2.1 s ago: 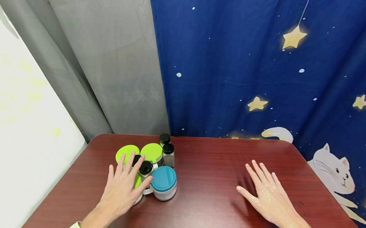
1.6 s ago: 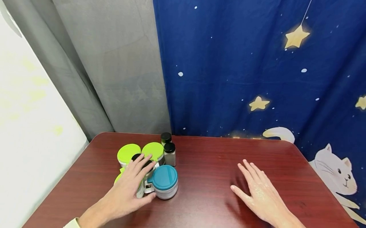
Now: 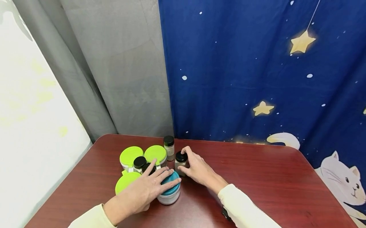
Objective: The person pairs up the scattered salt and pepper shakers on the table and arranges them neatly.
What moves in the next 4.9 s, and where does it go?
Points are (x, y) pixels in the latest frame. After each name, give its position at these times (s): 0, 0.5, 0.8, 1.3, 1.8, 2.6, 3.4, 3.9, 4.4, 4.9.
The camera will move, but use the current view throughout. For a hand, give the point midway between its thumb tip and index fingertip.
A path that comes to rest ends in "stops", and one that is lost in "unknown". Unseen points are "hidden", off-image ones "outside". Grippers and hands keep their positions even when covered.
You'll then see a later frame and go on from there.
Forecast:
blue-lidded seasoning pot: (169, 187) (174, 190) (175, 193) (174, 195) (181, 192) (211, 181) (235, 169) (246, 162) stops
square black-capped shaker: (181, 163) (192, 169) (195, 173) (197, 179) (201, 185) (230, 178) (252, 169) (263, 163) stops
left hand: (163, 191) (175, 194) (175, 199) (172, 195) (179, 194) (208, 184) (232, 172) (243, 164) (244, 163) (244, 159)
right hand: (177, 161) (188, 166) (192, 172) (193, 177) (197, 183) (226, 176) (249, 165) (260, 159) (264, 158) (264, 152)

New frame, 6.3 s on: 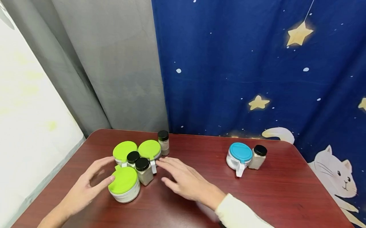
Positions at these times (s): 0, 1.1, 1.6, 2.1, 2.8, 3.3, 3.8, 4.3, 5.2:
green-lidded pot of white seasoning: (124, 184) (114, 189) (115, 189) (118, 189) (124, 188) (128, 193) (141, 193) (165, 187) (226, 192)
square black-capped shaker: (144, 171) (146, 175) (146, 175) (146, 177) (145, 181) (149, 185) (163, 187) (187, 182) (248, 190)
left hand: (111, 167) (112, 177) (111, 181) (108, 194) (116, 194) (121, 196) (134, 195) (160, 191) (224, 195)
right hand: (157, 171) (142, 173) (141, 174) (139, 176) (139, 178) (143, 184) (156, 184) (181, 180) (246, 187)

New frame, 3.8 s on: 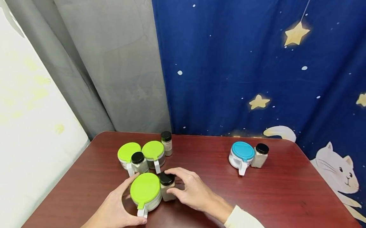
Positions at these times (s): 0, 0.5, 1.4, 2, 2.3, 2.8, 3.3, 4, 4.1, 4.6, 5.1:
green-lidded pot of white seasoning: (146, 192) (170, 186) (229, 189) (254, 193) stops
square black-capped shaker: (168, 186) (191, 181) (251, 188) (275, 190) (279, 191) stops
left hand: (140, 195) (165, 190) (227, 193) (251, 198) (255, 199) (243, 191) (194, 191) (137, 166) (128, 158) (127, 158) (129, 162)
right hand: (161, 183) (185, 179) (249, 185) (272, 189) (275, 190) (268, 183) (222, 190) (167, 175) (160, 171) (135, 166) (134, 168)

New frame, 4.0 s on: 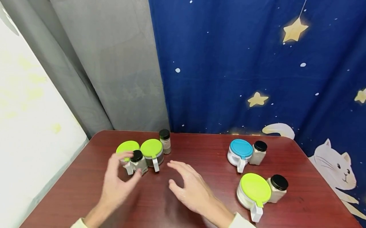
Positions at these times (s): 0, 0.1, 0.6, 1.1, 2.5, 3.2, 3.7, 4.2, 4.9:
green-lidded pot of pale seasoning: (128, 153) (128, 153) (128, 153) (127, 155) (147, 182) (182, 164) (193, 154) (197, 150) (199, 149)
square black-capped shaker: (139, 163) (139, 163) (139, 163) (137, 166) (169, 179) (199, 160) (208, 153) (211, 148) (213, 146)
left hand: (135, 164) (126, 156) (126, 156) (128, 160) (148, 189) (182, 168) (192, 157) (197, 154) (200, 152)
right hand: (165, 173) (158, 169) (133, 164) (132, 166) (163, 177) (195, 157) (204, 150) (208, 146) (210, 143)

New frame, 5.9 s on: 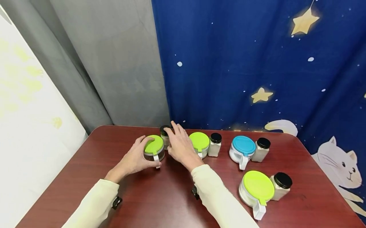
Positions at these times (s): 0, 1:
green-lidded pot of dark seasoning: (154, 149) (156, 160)
round black-capped shaker: (165, 137) (174, 153)
left hand: (154, 151) (155, 164)
right hand: (165, 135) (165, 147)

